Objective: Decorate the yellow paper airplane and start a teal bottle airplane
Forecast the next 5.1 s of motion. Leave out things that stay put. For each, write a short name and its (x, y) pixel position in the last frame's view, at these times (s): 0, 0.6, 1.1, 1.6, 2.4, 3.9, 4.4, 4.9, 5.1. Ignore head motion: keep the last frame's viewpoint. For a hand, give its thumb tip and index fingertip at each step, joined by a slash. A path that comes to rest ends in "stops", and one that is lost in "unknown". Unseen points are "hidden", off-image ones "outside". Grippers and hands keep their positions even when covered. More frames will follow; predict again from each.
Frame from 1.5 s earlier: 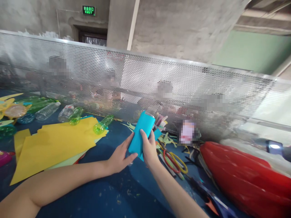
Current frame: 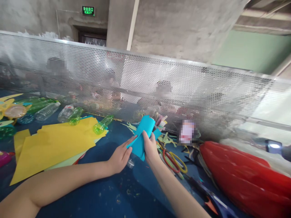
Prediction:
bottle wrapped in teal paper: (142, 137) (142, 138) (143, 137) (138, 133) (138, 135) (133, 147) (134, 149) (134, 151) (133, 153)
dark blue hot glue gun: (212, 200) (212, 200) (212, 200) (212, 200) (212, 200) (213, 198) (219, 204) (217, 190) (192, 174)
right hand: (143, 129)/(144, 129) (148, 128)/(146, 128) (142, 128)/(143, 127) (144, 127)/(139, 124) (142, 129)/(140, 128) (205, 194)/(228, 216) (224, 209)/outside (213, 204)/(212, 200) (185, 185)/(186, 179)

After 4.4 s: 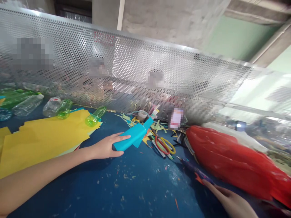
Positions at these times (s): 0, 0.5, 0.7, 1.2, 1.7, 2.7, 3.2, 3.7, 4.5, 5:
bottle wrapped in teal paper: (129, 138) (129, 140) (129, 142) (129, 142) (130, 143) (135, 156) (134, 149) (132, 147) (133, 151) (132, 151)
dark blue hot glue gun: (200, 175) (201, 165) (183, 155) (160, 156) (171, 148) (166, 150) (178, 156) (171, 158) (162, 160) (160, 161)
left hand: (122, 153)/(130, 136) (122, 153)/(130, 136) (122, 154)/(130, 135) (121, 155)/(130, 134) (121, 155)/(129, 135) (123, 174)/(138, 150) (125, 161)/(134, 141) (125, 158)/(133, 138) (124, 166)/(136, 144) (124, 165)/(135, 145)
right hand: (203, 178)/(206, 187) (197, 176)/(196, 173) (176, 165)/(176, 160) (152, 163)/(150, 161) (158, 150)/(156, 150) (154, 149)/(152, 148) (162, 152)/(160, 153) unknown

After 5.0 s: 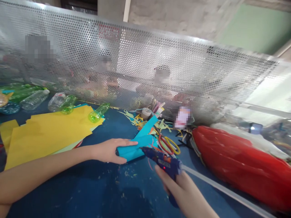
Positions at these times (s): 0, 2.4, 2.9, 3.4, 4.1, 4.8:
bottle wrapped in teal paper: (134, 149) (136, 144) (138, 146) (139, 149) stops
dark blue hot glue gun: (164, 162) (209, 178) (211, 182) stops
left hand: (125, 162)/(137, 143) (127, 159)/(137, 138) (129, 160)/(136, 137) (127, 168)/(139, 144) (127, 168)/(138, 147) (131, 167)/(142, 154)
right hand: (155, 164)/(160, 179) (204, 177)/(228, 210) (151, 145)/(146, 137) (150, 144)/(148, 134) (151, 144)/(149, 133) (151, 142)/(147, 135)

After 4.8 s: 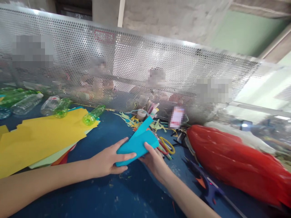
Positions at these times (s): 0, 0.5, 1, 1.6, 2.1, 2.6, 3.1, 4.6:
bottle wrapped in teal paper: (135, 149) (135, 149) (137, 148) (137, 147) (134, 138) (133, 139) (134, 138) (118, 147)
left hand: (125, 169)/(136, 156) (126, 171)/(135, 156) (123, 163)/(130, 160) (124, 163)/(126, 138) (112, 133)/(109, 124) (117, 138)/(108, 124) (114, 139)/(106, 123) (114, 132)/(114, 127)
right hand: (144, 142)/(141, 135) (154, 137)/(145, 134) (156, 138)/(147, 135) (157, 137)/(147, 135) (148, 141)/(145, 134) (146, 143)/(145, 135) (147, 142)/(145, 136) (130, 169)/(126, 156)

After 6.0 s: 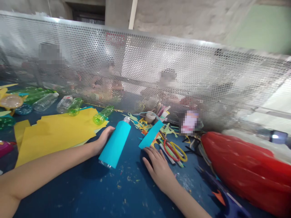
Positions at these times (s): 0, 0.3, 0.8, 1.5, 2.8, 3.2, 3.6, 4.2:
bottle wrapped in teal paper: (115, 144) (116, 143) (122, 143) (124, 143) (118, 132) (115, 134) stops
long teal paper strip: (151, 134) (151, 139) (150, 139) (147, 121) (134, 133) stops
rounded teal paper wing cutout: hidden hidden hidden hidden (155, 127) (162, 133) (160, 157) (147, 152)
left hand: (117, 128)/(122, 134) (121, 128)/(124, 133) (124, 131)/(126, 131) (123, 130)/(123, 129) (124, 133)/(128, 125) (136, 177)/(142, 159) (141, 163)/(140, 146) (139, 164)/(140, 151)
right hand: (144, 158)/(142, 150) (147, 156)/(147, 152) (149, 154)/(147, 148) (153, 128)/(150, 122) (154, 130)/(153, 127) (166, 128)/(161, 125) (160, 135)/(155, 143) (152, 132)/(149, 135)

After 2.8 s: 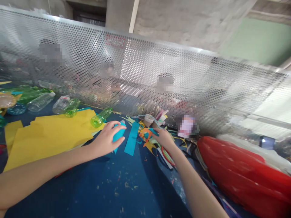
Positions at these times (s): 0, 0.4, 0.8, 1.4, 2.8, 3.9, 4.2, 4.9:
long teal paper strip: (132, 138) (132, 138) (132, 138) (132, 138) (132, 138) (132, 138) (132, 138) (139, 151)
rounded teal paper wing cutout: (153, 131) (161, 138) (160, 163) (147, 158) stops
small teal paper cutout: hidden hidden hidden (150, 134) (148, 161) (151, 162) (151, 162) (155, 157)
left hand: (123, 137)/(127, 129) (135, 184)/(140, 165) (139, 168)/(138, 151) (138, 170)/(138, 155) (137, 169)/(138, 159) (138, 173)/(137, 161) (137, 172)/(137, 162) (140, 188)/(137, 168)
right hand: (152, 134)/(151, 130) (164, 132)/(159, 129) (159, 140)/(153, 147) (150, 136)/(148, 138) (154, 139)/(155, 143) (147, 163)/(141, 150) (148, 164)/(144, 156) (152, 156)/(145, 147)

